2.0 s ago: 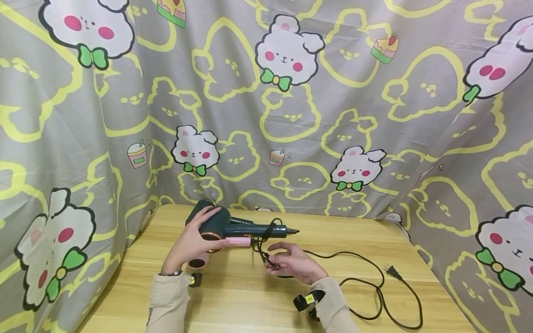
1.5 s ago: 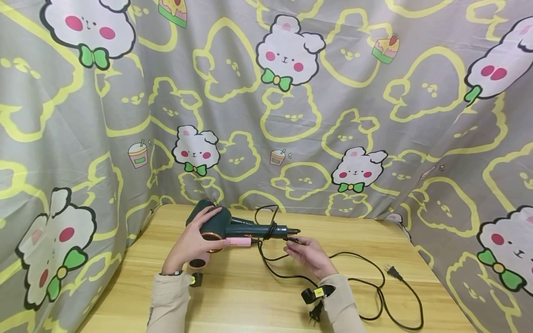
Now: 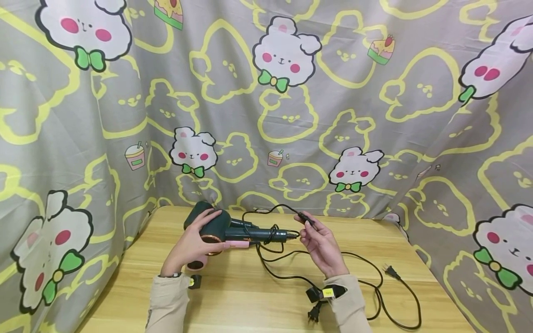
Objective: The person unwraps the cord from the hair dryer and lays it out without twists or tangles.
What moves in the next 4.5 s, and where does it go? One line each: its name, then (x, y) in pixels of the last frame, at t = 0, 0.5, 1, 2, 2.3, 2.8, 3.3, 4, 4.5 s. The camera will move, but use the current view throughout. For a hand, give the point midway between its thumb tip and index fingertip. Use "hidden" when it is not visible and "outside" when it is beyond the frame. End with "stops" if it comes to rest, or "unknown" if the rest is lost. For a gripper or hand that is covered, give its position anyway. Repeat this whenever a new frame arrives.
black power cord with plug: (304, 218) (302, 219) (297, 223) (288, 250) (293, 254) (293, 250) (303, 245) (308, 238) (309, 229)
right hand: (304, 218) (304, 219) (297, 223) (280, 255) (284, 261) (291, 248) (298, 246) (304, 241) (310, 232)

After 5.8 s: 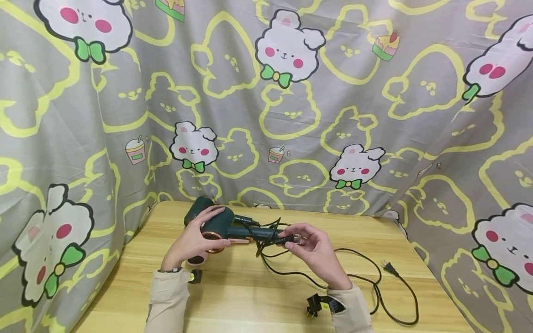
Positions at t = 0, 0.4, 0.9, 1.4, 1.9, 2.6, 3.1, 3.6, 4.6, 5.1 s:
dark green hair dryer with copper trim: (234, 229) (233, 229) (232, 225) (233, 226) (233, 227) (237, 230) (240, 233) (244, 236) (238, 232) (233, 227)
black power cord with plug: (286, 240) (279, 255) (282, 263) (289, 262) (297, 255) (312, 235) (315, 223) (316, 216) (326, 225) (339, 237)
right hand: (285, 241) (275, 257) (276, 270) (282, 270) (292, 261) (305, 235) (312, 222) (316, 215) (328, 225) (344, 237)

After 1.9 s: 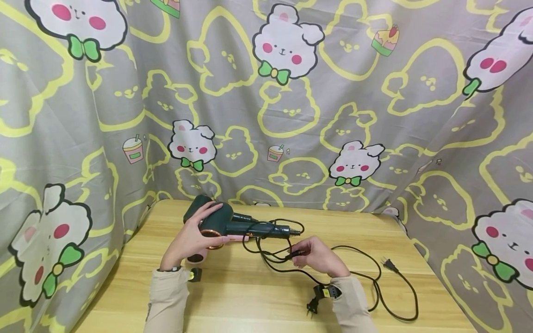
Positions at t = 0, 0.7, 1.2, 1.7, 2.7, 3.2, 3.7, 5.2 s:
dark green hair dryer with copper trim: (232, 226) (236, 229) (239, 232) (243, 235) (237, 231) (232, 226) (230, 224) (227, 216)
black power cord with plug: (297, 253) (311, 233) (314, 221) (315, 214) (325, 223) (338, 235) (369, 267) (303, 225)
right hand: (291, 259) (304, 233) (311, 220) (315, 213) (327, 223) (343, 235) (371, 263) (305, 224)

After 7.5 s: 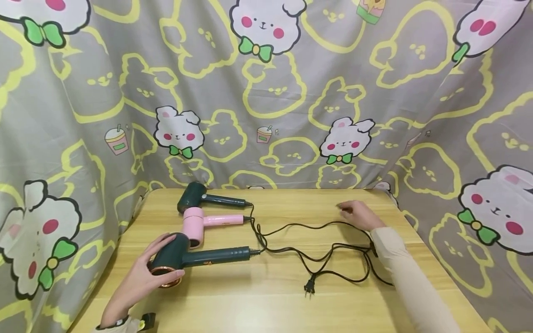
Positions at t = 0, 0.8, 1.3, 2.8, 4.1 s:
dark green hair dryer with copper trim: (190, 258) (188, 258) (189, 259) (183, 267) (186, 268)
right hand: (342, 213) (349, 231) (389, 241) unknown

